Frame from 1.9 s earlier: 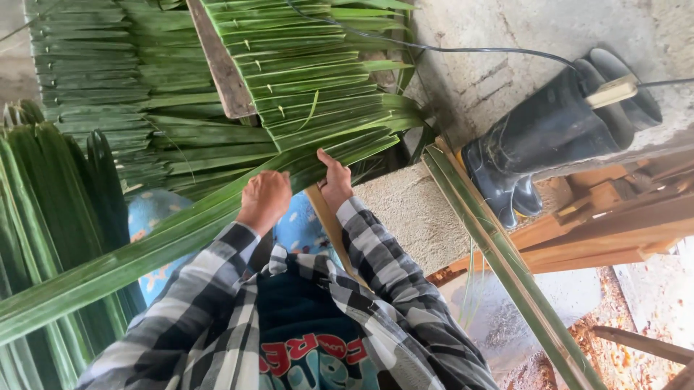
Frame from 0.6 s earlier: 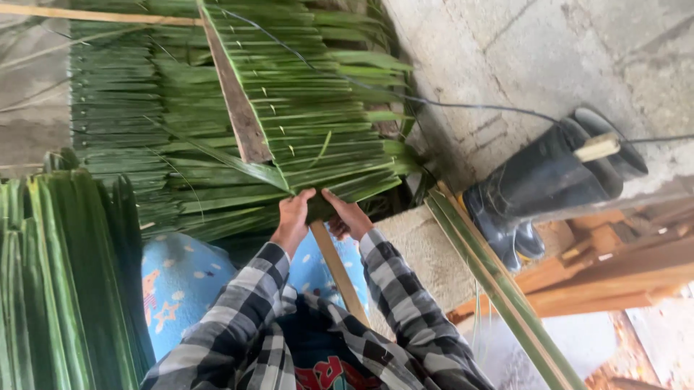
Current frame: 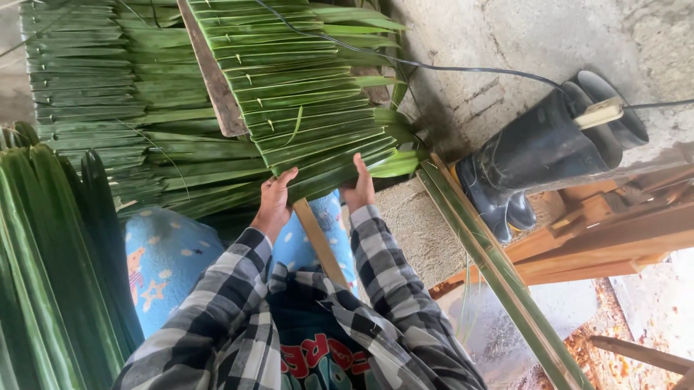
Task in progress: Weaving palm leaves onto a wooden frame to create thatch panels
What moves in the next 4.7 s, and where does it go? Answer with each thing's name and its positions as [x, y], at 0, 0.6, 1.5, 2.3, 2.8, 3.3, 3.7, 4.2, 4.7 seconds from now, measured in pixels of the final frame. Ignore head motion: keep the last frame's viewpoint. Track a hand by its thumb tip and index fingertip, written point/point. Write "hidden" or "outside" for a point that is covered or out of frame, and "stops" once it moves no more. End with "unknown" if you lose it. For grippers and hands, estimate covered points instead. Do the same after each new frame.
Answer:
palm thatch panel on wooden slat: [298, 92] [294, 106] [296, 103] [286, 90] [288, 99] [289, 94] [290, 92] [286, 87] [287, 85]
long green palm leaf: [331, 173] [332, 179] [327, 177] [325, 181] [321, 182] [319, 183] [324, 182] [321, 178] [319, 177]
left hand: [300, 169]/[293, 174] [300, 173]/[293, 175] [281, 176]/[289, 182] [271, 176]/[291, 172] [279, 178]/[270, 175] [275, 178]/[278, 176] [291, 171]/[284, 178] [279, 168]/[282, 176] [275, 170]/[273, 164]
right hand: [359, 153]/[347, 161] [371, 154]/[351, 170] [350, 152]/[354, 162] [349, 159]/[349, 165] [349, 161]/[351, 168] [344, 160]/[350, 167] [350, 163]/[353, 169] [347, 158]/[350, 166] [347, 156]/[349, 162]

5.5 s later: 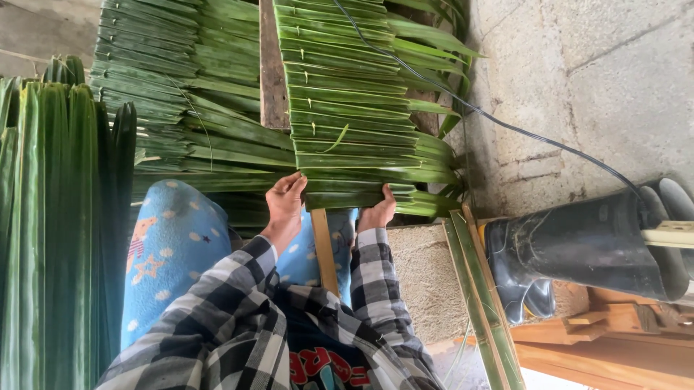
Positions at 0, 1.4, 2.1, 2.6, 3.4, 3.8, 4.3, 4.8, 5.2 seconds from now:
palm thatch panel on wooden slat: [345, 97] [345, 94] [344, 93] [343, 79] [343, 76] [344, 74] [344, 75] [343, 78] [343, 86]
long green palm leaf: [347, 194] [348, 190] [347, 190] [346, 177] stops
left hand: [308, 179]/[302, 175] [303, 175]/[313, 172] [306, 172]/[299, 168] [307, 194]/[306, 180] [307, 194]/[319, 191] [303, 190]/[323, 196] [298, 164]/[302, 163] [301, 160]/[314, 159] [298, 162]/[302, 165]
right hand: [383, 181]/[383, 185] [381, 179]/[381, 184] [383, 179]/[379, 187] [380, 171]/[379, 171] [379, 174]/[377, 171] [381, 181]/[377, 178] stops

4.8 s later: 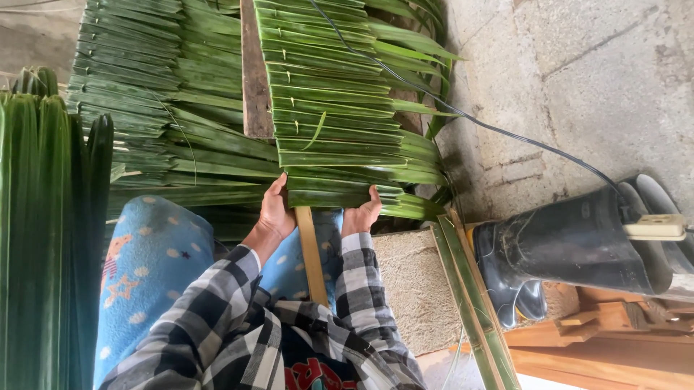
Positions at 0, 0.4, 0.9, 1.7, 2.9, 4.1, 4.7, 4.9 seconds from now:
long green palm leaf: [333, 192] [333, 192] [334, 192] [333, 188] [335, 185] [332, 178] [343, 178] [342, 177]
left hand: [288, 174]/[301, 172] [285, 176]/[290, 179] [284, 183]/[292, 200] [280, 180]/[289, 183] [307, 159]/[301, 161] [310, 155]/[282, 165] [319, 156]/[303, 166] [316, 159]/[302, 169]
right hand: [370, 187]/[368, 189] [371, 184]/[370, 191] [367, 187]/[366, 193] [363, 173]/[362, 180] [370, 174]/[369, 189] [362, 156]/[373, 186] [327, 151]/[333, 176] [321, 164]/[331, 195]

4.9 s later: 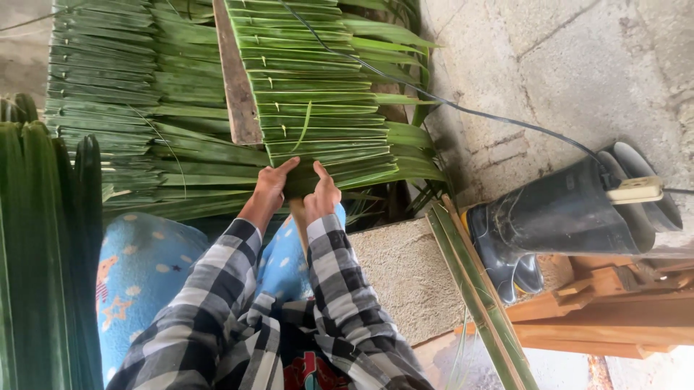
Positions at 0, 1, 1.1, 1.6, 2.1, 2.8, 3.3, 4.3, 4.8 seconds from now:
thin green stitching strip: [306, 125] [292, 145] [297, 151] [301, 158] [305, 166] [306, 153] [302, 149] [299, 152] [296, 153]
left hand: [309, 158]/[296, 170] [293, 150]/[292, 147] [297, 151]/[299, 149] [295, 155]/[301, 151] [299, 164]/[301, 163] [295, 172]/[300, 174] [281, 187]/[291, 188] [297, 178]/[295, 187] [291, 182]/[292, 186]
right hand: [314, 161]/[327, 191] [321, 166]/[330, 188] [320, 164]/[329, 186] [323, 166]/[327, 185] [316, 163]/[322, 180] [302, 163]/[315, 157] [309, 150]/[315, 160] [314, 151]/[318, 164] [315, 155]/[321, 167]

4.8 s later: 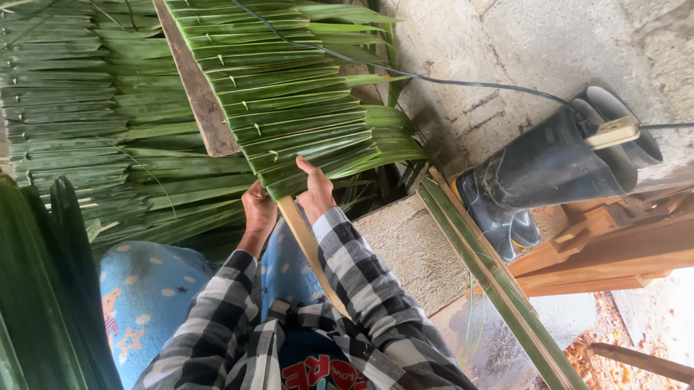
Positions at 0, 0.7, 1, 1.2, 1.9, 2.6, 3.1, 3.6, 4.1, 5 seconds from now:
palm thatch panel on wooden slat: [278, 92] [282, 97] [271, 91] [272, 87] [273, 91] [278, 97] [268, 95] [229, 85] [206, 73] [189, 59]
long green palm leaf: [321, 170] [321, 178] [318, 179] [318, 180] [319, 182] [324, 186] [314, 192] [317, 199] stops
thin green stitching strip: [274, 156] [274, 168] [282, 165] [274, 167] [277, 197] [270, 178] stops
left hand: [275, 186]/[277, 190] [280, 182]/[278, 181] [276, 157]/[283, 161] [262, 159]/[273, 162] [298, 203]/[304, 205] [250, 232]/[250, 232] [244, 230]/[255, 236] [257, 226]/[266, 237] [188, 243]/[195, 231] outside
right hand: [292, 155]/[302, 165] [282, 158]/[297, 175] [291, 167]/[304, 185] [291, 168]/[300, 180] [283, 179]/[304, 180] [338, 175]/[344, 179] [289, 160]/[298, 137] [304, 239]/[311, 227] [279, 234]/[287, 226] [303, 209]/[300, 210]

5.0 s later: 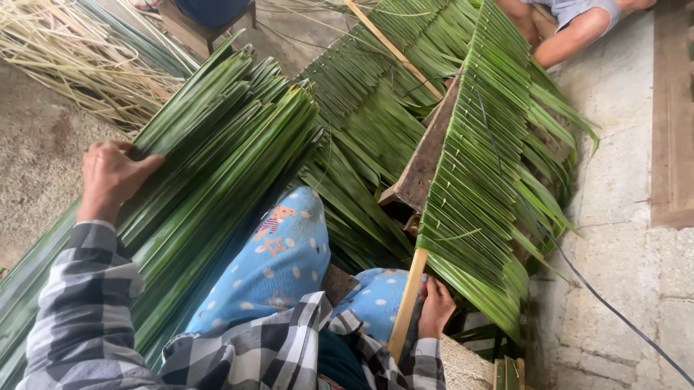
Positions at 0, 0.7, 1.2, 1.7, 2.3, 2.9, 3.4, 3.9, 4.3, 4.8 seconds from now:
dark green palm leaf: [136, 152] [104, 132] [94, 170] hidden hidden hidden hidden hidden hidden hidden
green palm leaf: hidden hidden hidden [147, 163] [126, 150] [91, 116] [96, 177] hidden hidden hidden
small bunch of green palm leaves: hidden hidden hidden hidden hidden hidden [193, 196] [181, 174] [248, 208] [279, 223]
left hand: [162, 159]/[134, 146] [129, 128]/[96, 109] [184, 152]/[168, 140] [189, 153]/[170, 158] [149, 115]/[152, 128] [107, 84]/[122, 77] [242, 186]/[216, 167] [202, 156]/[197, 153] [279, 206]/[267, 186] [295, 201]/[292, 189]
right hand: [429, 276]/[425, 275] [434, 280]/[430, 276] [433, 279]/[429, 277] [434, 280]/[430, 278] [435, 280]/[431, 278] [436, 278]/[432, 276] [436, 282]/[431, 278] [452, 288]/[445, 291] [332, 213]/[330, 195] [312, 218]/[312, 210]

